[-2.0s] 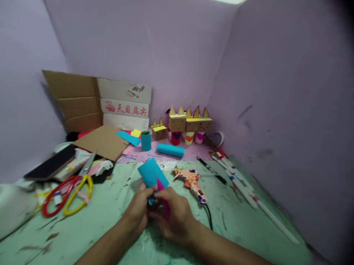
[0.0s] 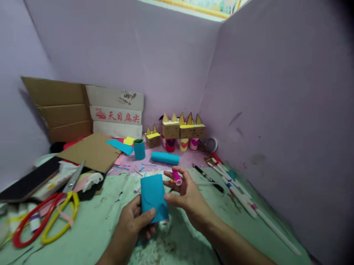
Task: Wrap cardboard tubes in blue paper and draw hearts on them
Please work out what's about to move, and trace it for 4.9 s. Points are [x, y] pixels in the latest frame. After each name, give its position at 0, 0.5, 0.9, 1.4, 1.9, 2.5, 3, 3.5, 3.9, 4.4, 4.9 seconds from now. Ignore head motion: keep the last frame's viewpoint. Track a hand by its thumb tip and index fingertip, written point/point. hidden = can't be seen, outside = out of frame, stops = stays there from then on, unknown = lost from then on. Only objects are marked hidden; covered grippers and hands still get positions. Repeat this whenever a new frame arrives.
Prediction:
magenta marker: [176, 177] [179, 178] [175, 187] [164, 196] [162, 201] [163, 200] [162, 200] [162, 200] [164, 198] stops
left hand: [160, 207]/[156, 201] [159, 210]/[155, 204] [162, 212]/[159, 202] [160, 215]/[160, 202] [160, 218]/[159, 204] [159, 218]/[159, 203] [159, 218]/[160, 205] [162, 216]/[160, 204] [160, 217]/[159, 203] stops
right hand: [165, 196]/[173, 170] [170, 181]/[171, 172] [171, 186]/[169, 186] [162, 195]/[158, 193] [160, 199]/[156, 198] [161, 197]/[157, 196] [161, 199]/[156, 198] [160, 200]/[156, 198] [162, 197]/[158, 196] stops

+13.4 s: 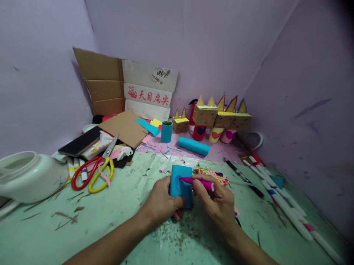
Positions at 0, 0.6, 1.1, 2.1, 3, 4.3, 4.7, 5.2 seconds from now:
right hand: [195, 181]/[191, 179] [192, 184]/[189, 181] [192, 186]/[188, 183] [194, 182]/[190, 182] [192, 182]/[187, 181] [192, 185]/[187, 184] [191, 186]/[186, 185] [193, 186]/[188, 188]

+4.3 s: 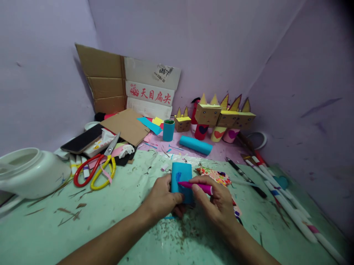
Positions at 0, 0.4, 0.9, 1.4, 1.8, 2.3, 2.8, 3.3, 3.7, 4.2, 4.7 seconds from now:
magenta marker: [196, 187] [196, 187] [197, 188] [198, 188] [198, 189] [197, 188] [198, 186] [200, 181] stops
right hand: [194, 184]/[189, 183] [194, 185]/[189, 184] [196, 185]/[190, 187] [196, 185]/[191, 186] [196, 185]/[191, 187] [195, 186]/[190, 186] [197, 183]/[192, 183] [198, 179]/[193, 179] stops

